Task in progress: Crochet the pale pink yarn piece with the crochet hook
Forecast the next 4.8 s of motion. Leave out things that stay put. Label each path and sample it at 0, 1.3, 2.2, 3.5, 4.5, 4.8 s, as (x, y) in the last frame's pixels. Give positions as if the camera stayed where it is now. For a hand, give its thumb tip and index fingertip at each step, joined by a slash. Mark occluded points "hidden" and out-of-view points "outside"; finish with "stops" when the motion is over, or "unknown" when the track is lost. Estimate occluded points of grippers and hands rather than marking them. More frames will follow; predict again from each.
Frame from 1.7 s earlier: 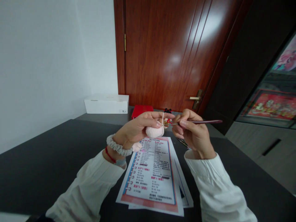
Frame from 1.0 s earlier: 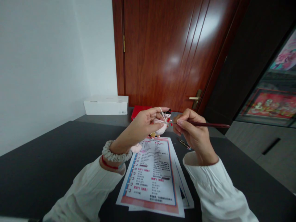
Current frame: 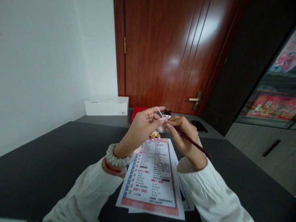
crochet hook with dark red handle: (187, 138) (176, 140) (199, 129) (197, 129) (196, 129) (194, 132)
pale pink crocheted piece: (161, 127) (160, 122) (155, 126) (155, 131) (156, 127) (156, 124)
left hand: (166, 120)/(166, 109) (167, 114)/(164, 103) (161, 124)/(164, 111) (160, 127)/(169, 118) (162, 123)/(166, 112) (163, 119)/(166, 109)
right hand: (167, 127)/(169, 130) (166, 124)/(163, 128) (176, 124)/(181, 128) (176, 127)/(181, 127) (173, 124)/(178, 128) (171, 122)/(173, 127)

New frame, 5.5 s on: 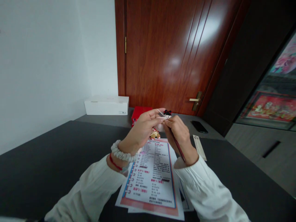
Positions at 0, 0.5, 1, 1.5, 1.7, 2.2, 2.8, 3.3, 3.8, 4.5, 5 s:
crochet hook with dark red handle: (176, 142) (195, 130) (196, 130) (178, 143) (186, 138) (195, 132) (195, 129) (191, 133) (178, 141) (197, 130) (188, 126)
pale pink crocheted piece: (160, 126) (156, 126) (155, 130) (162, 127) (161, 128) (154, 131) (156, 130) (158, 125) (161, 127) (155, 129) (162, 130)
left hand: (166, 120)/(167, 110) (163, 123)/(167, 111) (161, 128)/(167, 117) (167, 121)/(169, 109) (166, 123)/(170, 111) (157, 128)/(167, 120) (162, 127)/(167, 116) (163, 122)/(168, 114) (166, 120)/(168, 113) (161, 125)/(167, 113) (167, 127)/(171, 112)
right hand: (164, 127)/(161, 130) (174, 124)/(178, 129) (176, 127)/(182, 131) (166, 126)/(165, 128) (168, 126)/(171, 129) (175, 129)/(180, 130) (175, 125)/(180, 129) (169, 124)/(170, 129) (165, 126)/(162, 130) (175, 125)/(179, 130) (172, 122)/(177, 129)

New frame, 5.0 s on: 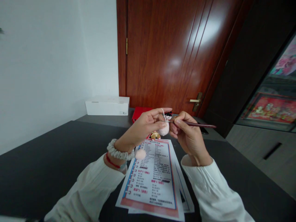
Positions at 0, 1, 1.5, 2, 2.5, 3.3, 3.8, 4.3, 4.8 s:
crochet hook with dark red handle: (192, 124) (196, 129) (200, 131) (190, 124) (199, 129) (194, 135) (185, 142) (189, 137) (199, 133)
pale pink crocheted piece: (164, 128) (158, 130) (154, 135) (160, 131) (160, 128) (162, 123) (163, 128) (163, 124) (158, 124)
left hand: (169, 125)/(173, 109) (167, 125)/(174, 111) (160, 132)/(173, 124) (169, 127)/(175, 113) (167, 124)/(172, 111) (164, 118)/(168, 107) (171, 122)/(171, 108) (168, 116)/(167, 104) (164, 119)/(168, 106)
right hand: (175, 120)/(180, 127) (177, 125)/(180, 126) (178, 130)/(182, 131) (174, 122)/(179, 127) (176, 123)/(180, 127) (171, 124)/(173, 128) (168, 128)/(167, 131) (169, 125)/(170, 128) (175, 125)/(178, 128)

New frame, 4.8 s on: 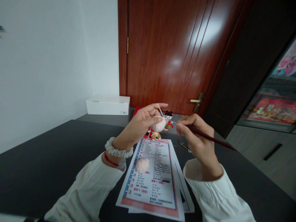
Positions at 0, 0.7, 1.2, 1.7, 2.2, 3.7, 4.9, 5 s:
crochet hook with dark red handle: (202, 134) (187, 137) (196, 129) (202, 131) (201, 127) (188, 139) (192, 123) (196, 124)
pale pink crocheted piece: (159, 125) (164, 124) (161, 127) (155, 132) (160, 129) (163, 124) (164, 129) (166, 127)
left hand: (165, 119)/(169, 106) (171, 117)/(173, 104) (166, 121)/(172, 110) (159, 127)/(170, 119) (166, 124)/(172, 115) (170, 117)/(172, 108) (170, 124)/(176, 111) (173, 123)/(178, 108)
right hand: (177, 125)/(180, 128) (170, 121)/(171, 124) (178, 123)/(181, 125) (181, 130)/(184, 130) (181, 123)/(186, 128) (169, 126)/(168, 129) (178, 119)/(184, 126) (177, 118)/(182, 125)

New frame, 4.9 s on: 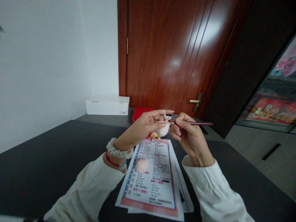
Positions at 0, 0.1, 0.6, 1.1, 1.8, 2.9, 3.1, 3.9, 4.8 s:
crochet hook with dark red handle: (191, 123) (194, 125) (194, 133) (201, 132) (201, 128) (179, 141) (185, 143) (198, 124) (180, 143)
pale pink crocheted piece: (163, 129) (165, 128) (163, 126) (156, 131) (159, 128) (162, 125) (163, 126) (161, 125) (162, 127)
left hand: (169, 125)/(175, 112) (171, 124)/(176, 109) (168, 121)/(175, 112) (161, 124)/(169, 118) (166, 124)/(171, 114) (169, 117)/(170, 109) (170, 121)/(173, 114) (166, 121)/(170, 108) (170, 120)/(172, 107)
right hand: (176, 119)/(183, 126) (175, 118)/(180, 125) (175, 123)/(178, 127) (179, 128)/(183, 129) (179, 123)/(184, 128) (167, 125)/(164, 128) (168, 128)/(166, 132) (178, 119)/(184, 125) (167, 126)/(166, 129)

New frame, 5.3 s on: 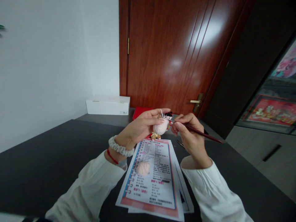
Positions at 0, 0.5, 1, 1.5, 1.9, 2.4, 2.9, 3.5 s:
crochet hook with dark red handle: (195, 131) (206, 131) (204, 126) (188, 135) (183, 141) (204, 135) (207, 134) (189, 125)
left hand: (166, 122)/(172, 110) (164, 126)/(172, 118) (168, 122)/(173, 109) (169, 119)/(174, 109) (170, 119)/(172, 111) (168, 120)/(172, 108) (166, 123)/(172, 112) (167, 122)/(172, 110)
right hand: (176, 124)/(180, 126) (182, 129)/(186, 129) (182, 121)/(187, 125) (169, 123)/(170, 126) (169, 125)/(166, 128) (177, 124)/(180, 129) (180, 126)/(184, 130) (172, 118)/(175, 124)

